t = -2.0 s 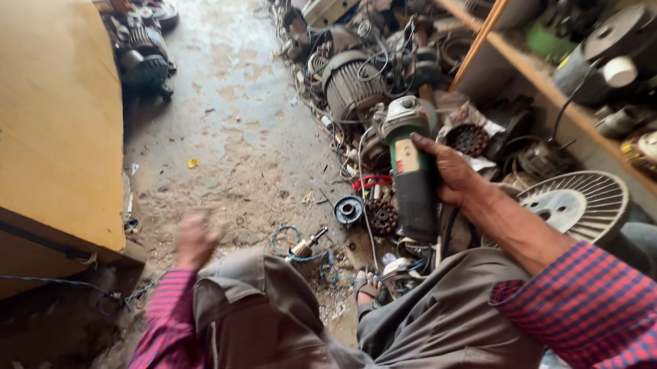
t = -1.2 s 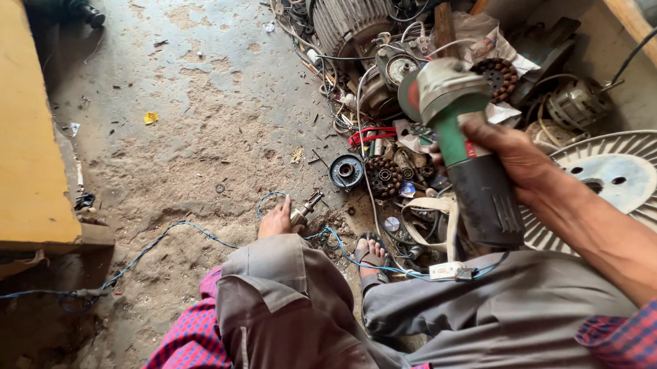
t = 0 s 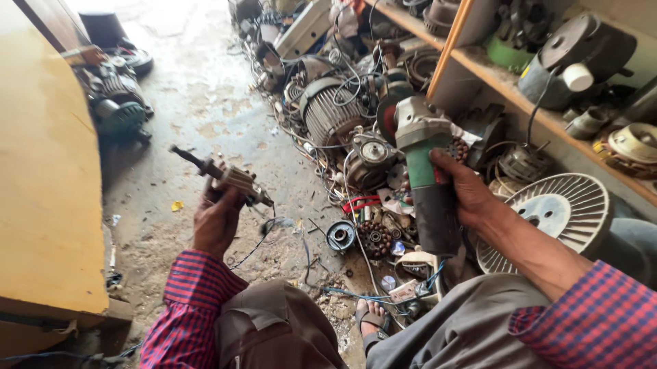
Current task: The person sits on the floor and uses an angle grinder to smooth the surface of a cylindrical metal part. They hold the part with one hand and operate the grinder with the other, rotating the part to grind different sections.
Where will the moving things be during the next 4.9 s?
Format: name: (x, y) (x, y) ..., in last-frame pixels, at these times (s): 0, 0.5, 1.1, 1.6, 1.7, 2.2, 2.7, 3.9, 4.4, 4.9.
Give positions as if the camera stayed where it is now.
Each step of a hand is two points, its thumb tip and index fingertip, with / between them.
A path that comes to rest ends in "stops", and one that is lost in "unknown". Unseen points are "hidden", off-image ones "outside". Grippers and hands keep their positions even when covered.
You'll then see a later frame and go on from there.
green and black angle grinder: (427, 169) (432, 161) (401, 196) (389, 204) (387, 203) (383, 209) (383, 207) (381, 211) stops
cylindrical metal rotor with shaft: (234, 181) (257, 212) (313, 237) stops
left hand: (237, 177)/(225, 146) (274, 193)/(271, 186) (334, 246)/(325, 235) (336, 247)/(317, 211) (336, 247)/(316, 212) (337, 246)/(314, 210) (335, 245)/(312, 211) stops
right hand: (436, 151)/(411, 164) (423, 158)/(415, 152) (402, 228)/(411, 186) (396, 237)/(401, 193) (393, 237)/(400, 194) (391, 240)/(399, 194) (391, 239)/(401, 195) (391, 243)/(398, 198) stops

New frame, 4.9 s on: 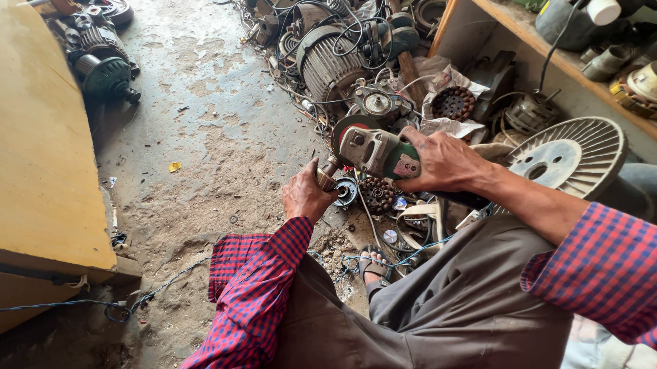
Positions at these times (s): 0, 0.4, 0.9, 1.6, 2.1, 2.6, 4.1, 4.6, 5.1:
left hand: (338, 194)/(317, 159) (338, 193)/(316, 157) (335, 193)/(315, 156) (331, 191)/(312, 151) (329, 190)/(311, 149) (328, 188)/(309, 145) (319, 184)/(309, 147) (314, 176)/(310, 151) (312, 171)/(313, 146)
right hand: (400, 188)/(406, 145) (400, 187)/(409, 143) (401, 187)/(409, 146) (399, 184)/(408, 145) (399, 186)/(408, 146) (398, 183)/(410, 147) (394, 180)/(405, 146) stops

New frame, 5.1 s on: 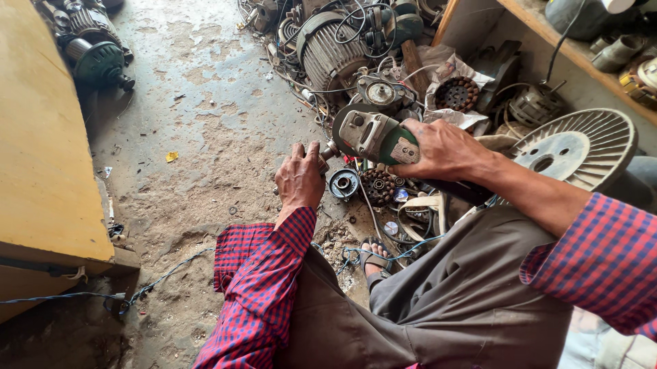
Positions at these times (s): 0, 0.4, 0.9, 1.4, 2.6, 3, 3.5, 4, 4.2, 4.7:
left hand: (314, 165)/(315, 140) (312, 160)/(314, 137) (314, 167)/(312, 141) (318, 173)/(314, 143) (332, 180)/(318, 153) (337, 182)/(324, 151) (341, 180)/(326, 155) (341, 181)/(329, 156) stops

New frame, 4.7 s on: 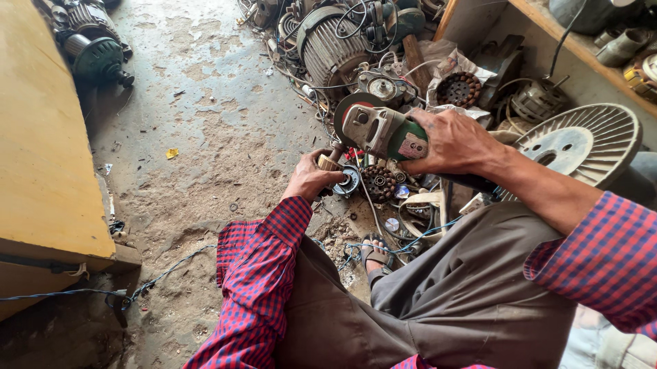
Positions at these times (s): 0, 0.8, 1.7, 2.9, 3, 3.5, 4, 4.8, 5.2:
green and black angle grinder: (395, 136) (396, 137) (396, 136) (395, 137) (394, 138) (394, 137) (434, 103) (455, 156) (426, 159)
right hand: (404, 169)/(413, 131) (405, 169)/(411, 133) (404, 170)/(412, 134) (403, 172)/(413, 135) (404, 172)/(414, 136) (403, 171)/(414, 136) (425, 116)/(430, 99) (448, 162)/(449, 142) (414, 189)/(429, 158)

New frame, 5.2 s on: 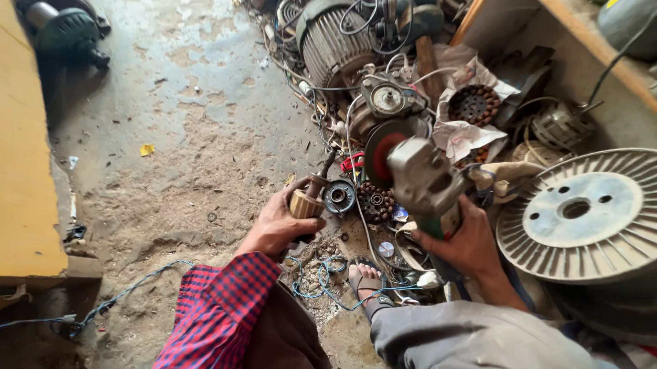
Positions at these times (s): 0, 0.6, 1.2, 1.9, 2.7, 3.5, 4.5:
green and black angle grinder: (431, 200) (397, 205) (393, 206) (388, 207) (387, 205) stops
left hand: (324, 224)/(315, 179) (316, 232)/(318, 189) stops
right hand: (413, 235)/(435, 197) (394, 233)/(411, 189) (393, 232)/(407, 190) (390, 234)/(402, 191) stops

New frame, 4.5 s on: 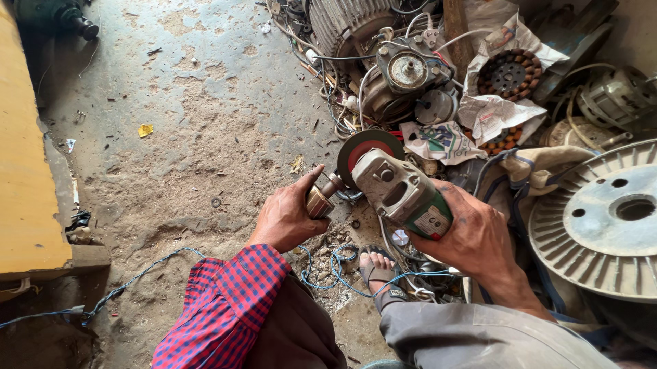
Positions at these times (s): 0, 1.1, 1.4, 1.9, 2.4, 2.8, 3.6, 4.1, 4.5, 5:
left hand: (326, 225)/(320, 164) (323, 225)/(318, 165) (325, 224)/(321, 163) (323, 224)/(319, 167) (324, 221)/(327, 176) (326, 223)/(331, 180) (323, 224)/(324, 202) (321, 224)/(322, 202) (319, 226)/(319, 200) (321, 225)/(326, 200)

